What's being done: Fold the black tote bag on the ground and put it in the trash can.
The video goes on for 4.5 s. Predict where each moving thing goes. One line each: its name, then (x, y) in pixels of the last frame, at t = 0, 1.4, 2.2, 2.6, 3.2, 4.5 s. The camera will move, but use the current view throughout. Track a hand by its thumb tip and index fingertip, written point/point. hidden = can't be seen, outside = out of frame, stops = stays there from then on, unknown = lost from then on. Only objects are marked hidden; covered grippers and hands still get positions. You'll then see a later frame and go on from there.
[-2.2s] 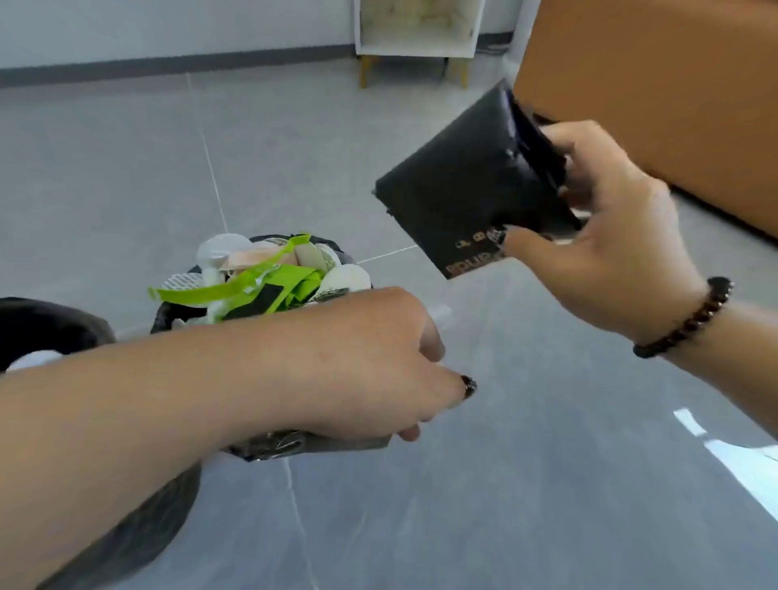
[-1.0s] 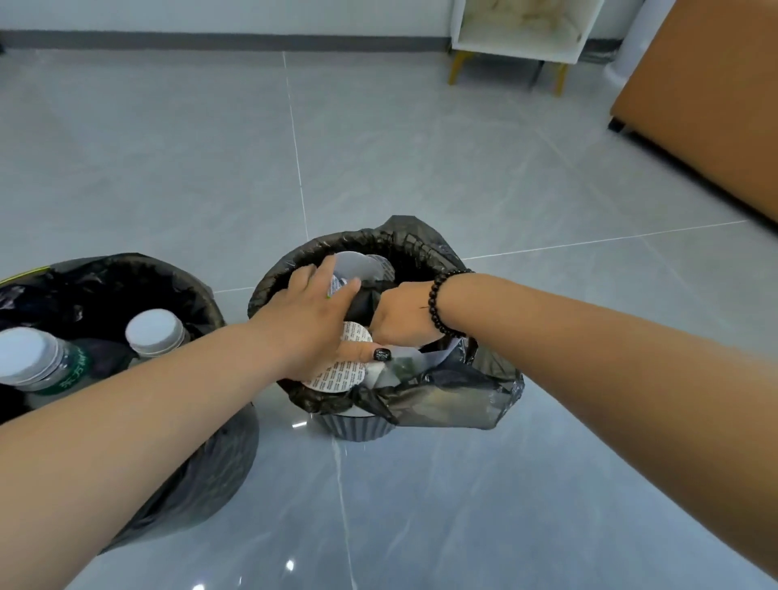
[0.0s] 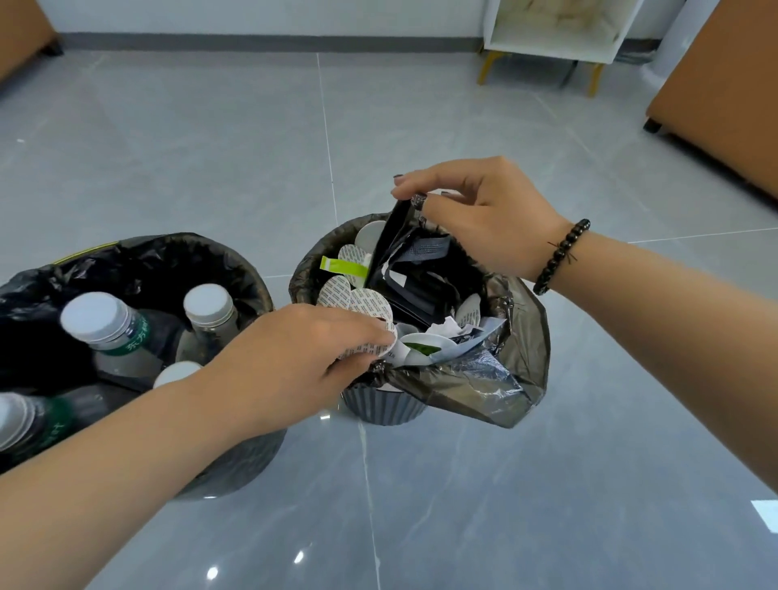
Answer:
black Coffee tote bag: (413, 265) (367, 267) (418, 233) (479, 227) hidden outside
gray ribbed trash can with paper waste: (411, 319) (411, 319) (431, 281) (489, 267) hidden outside
black-lined trash can with plastic bottles: (134, 359) (134, 359) (217, 308) (257, 290) outside outside
left hand: (377, 353)/(398, 343) (42, 511)/(96, 532) (171, 394)/(167, 354) (178, 372)/(167, 313) unknown
right hand: (425, 201)/(391, 195) (449, 380)/(456, 381) (452, 336)/(443, 327) (500, 356)/(495, 336) unknown

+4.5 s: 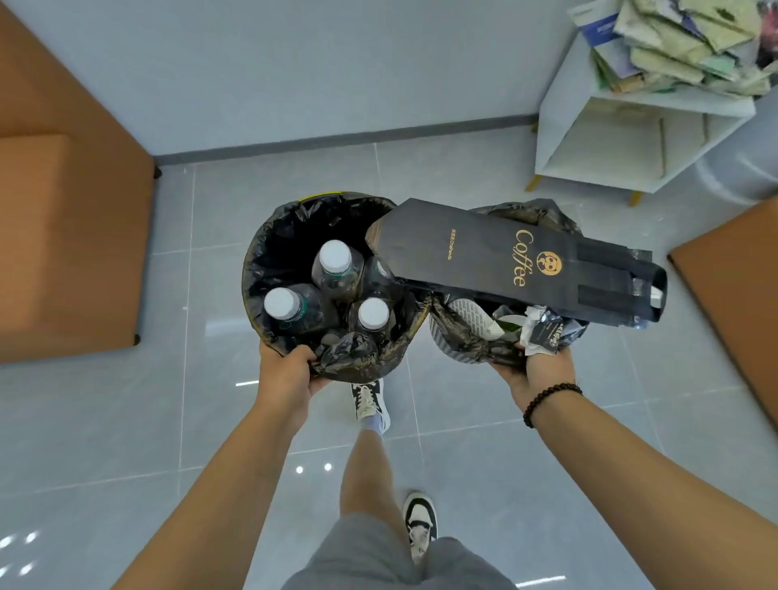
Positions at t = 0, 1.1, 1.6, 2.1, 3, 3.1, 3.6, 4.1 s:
black Coffee tote bag: (511, 262) outside (425, 29) (397, 59) (424, 132) (427, 134) (429, 130) (439, 129)
gray ribbed trash can with paper waste: (507, 298) (460, 13) (420, 54) (393, 81) (422, 146) (425, 150) stops
black-lined trash can with plastic bottles: (334, 287) (309, 63) (315, 102) (319, 131) (312, 143) stops
left hand: (310, 357)/(291, 320) (305, 96)/(287, 88) (304, 121)/(294, 115) (307, 147)/(298, 142) (381, 146)/(358, 152) (391, 143)/(368, 163) (395, 141)/(387, 137) (417, 156)/(421, 141)
right hand: (521, 322)/(523, 321) outside/(472, 50) unknown

